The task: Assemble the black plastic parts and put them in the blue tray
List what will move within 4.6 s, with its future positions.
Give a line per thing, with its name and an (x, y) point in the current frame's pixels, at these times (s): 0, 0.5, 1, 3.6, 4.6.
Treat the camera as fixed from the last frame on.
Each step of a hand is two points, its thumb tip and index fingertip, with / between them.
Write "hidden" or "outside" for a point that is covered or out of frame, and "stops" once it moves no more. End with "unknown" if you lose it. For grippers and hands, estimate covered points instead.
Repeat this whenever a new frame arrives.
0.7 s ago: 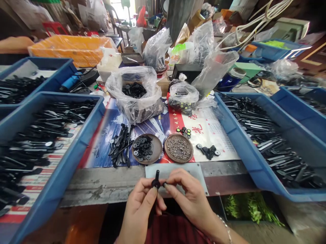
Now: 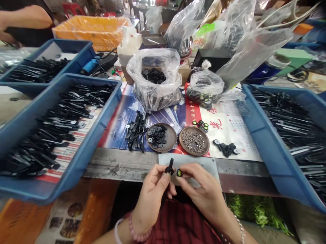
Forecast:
black plastic drawing compass: (169, 170) (174, 172) (174, 174) hidden (174, 177)
left hand: (169, 172)/(172, 174) (172, 177)/(176, 172) (171, 181)/(177, 174) unknown
right hand: (180, 174)/(178, 172) (177, 176)/(175, 170) (176, 175)/(176, 179) (187, 163)/(201, 151) (173, 178)/(175, 190)

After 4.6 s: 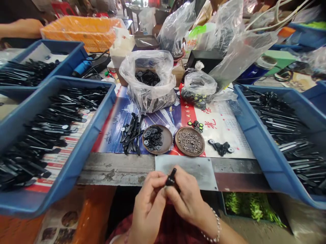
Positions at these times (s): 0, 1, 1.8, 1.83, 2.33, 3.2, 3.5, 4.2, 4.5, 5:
black plastic drawing compass: (171, 180) (168, 182) (174, 188) (174, 188) (173, 186) (156, 177) (155, 175) (157, 185) (160, 182) (158, 183)
left hand: (167, 187)/(171, 183) (164, 189)/(168, 186) (167, 196)/(173, 192) (167, 196)/(174, 192) (165, 198)/(173, 193) (151, 183)/(152, 175) (152, 176)/(154, 172) (156, 184)/(156, 175) (164, 188)/(165, 183) (161, 188)/(161, 195)
right hand: (169, 181)/(172, 193) (170, 181)/(172, 191) (170, 197)/(168, 196) (171, 195)/(168, 197) (168, 192)/(171, 202) (193, 169)/(193, 174) unknown

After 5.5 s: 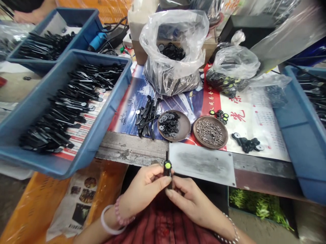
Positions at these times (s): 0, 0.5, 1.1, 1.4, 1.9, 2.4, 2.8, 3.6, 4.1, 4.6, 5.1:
black plastic drawing compass: (168, 172) (172, 174) (164, 166) (170, 169) (173, 168) (174, 162) (160, 161) (162, 170) (162, 170) (155, 185) (144, 186)
black cap with green dot: (168, 165) (173, 164) (164, 164) (168, 171) (165, 164) (161, 157) (158, 152) (161, 162) (162, 162) (153, 174) (143, 175)
left hand: (172, 177)/(170, 187) (168, 193)/(180, 171) (166, 168)/(173, 166) (166, 176)/(177, 163) (164, 177)/(173, 159) (166, 174)/(175, 158) (165, 159)/(166, 152) (164, 176)/(168, 183) (165, 172)/(170, 176) (149, 198)/(166, 184) (137, 203)/(153, 184)
right hand: (166, 188)/(178, 198) (177, 192)/(178, 199) (171, 177)/(172, 183) (164, 173)/(173, 176) (166, 171)/(172, 178) (172, 162)/(176, 181) (167, 180)/(171, 189) (165, 187)/(179, 201) (158, 186)/(162, 198) (164, 203)/(176, 220) (148, 206)/(157, 219)

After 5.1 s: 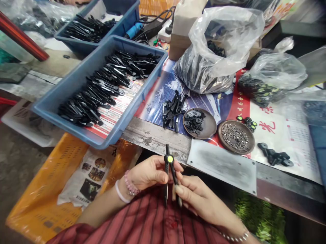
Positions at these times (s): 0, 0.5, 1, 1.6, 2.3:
black plastic drawing compass: (170, 169) (178, 168) (188, 174) (161, 164) (139, 171)
black cap with green dot: (170, 159) hidden hidden (161, 155) (135, 163)
left hand: (170, 180)/(179, 169) (181, 177)/(184, 174) (182, 178)/(189, 172) (161, 162)/(156, 157) (135, 168)/(133, 161)
right hand: (175, 187)/(178, 202) (176, 179)/(176, 179) (195, 165)/(195, 174) (164, 182)/(165, 180) (144, 185)/(150, 186)

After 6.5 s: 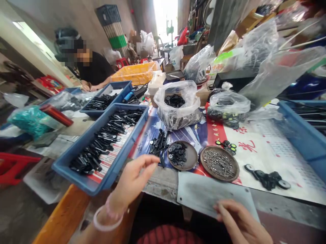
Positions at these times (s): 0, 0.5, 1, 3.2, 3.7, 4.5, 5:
black compass leg: hidden hidden hidden (188, 211) (167, 199) (162, 199) (171, 195)
black compass leg: hidden hidden hidden outside (173, 199) (168, 213) (180, 206)
small black disc washer: hidden hidden hidden hidden hidden (191, 158) (184, 203)
left hand: (154, 163)/(159, 161) (161, 130)/(158, 127) (152, 130)/(149, 125) (209, 226)/(209, 223) (176, 202)/(184, 204) (170, 204)/(173, 205) (182, 200)/(184, 203)

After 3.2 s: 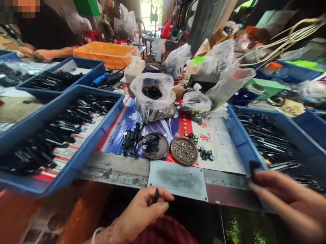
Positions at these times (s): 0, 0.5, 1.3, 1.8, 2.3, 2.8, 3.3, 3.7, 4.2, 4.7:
black compass leg: (156, 196) (137, 189) (132, 190) (142, 185) (147, 191) (148, 194) (148, 199) (147, 198) hidden hidden
black compass leg: (255, 172) (143, 188) (137, 202) (149, 193) (153, 200) (158, 199) (156, 202) (156, 196) (157, 198) (156, 201)
small black disc washer: hidden hidden (163, 149) (153, 190) (162, 187) (161, 191) (160, 193) hidden hidden hidden
left hand: (172, 204)/(172, 203) (145, 190)/(153, 191) (140, 193)/(143, 194) (152, 188)/(153, 190) (160, 197)/(155, 200) (163, 206)/(157, 201) (163, 212)/(153, 209) (160, 201)/(156, 205) (158, 193)/(156, 200) (159, 196)/(158, 204)
right hand: (252, 185)/(254, 175) (153, 194)/(156, 198) (165, 152)/(161, 149) (154, 189)/(154, 182) (163, 180)/(165, 185) (162, 183)/(165, 190) (159, 186)/(163, 193) (157, 190)/(161, 195) (161, 190)/(161, 192) (158, 196)/(156, 197)

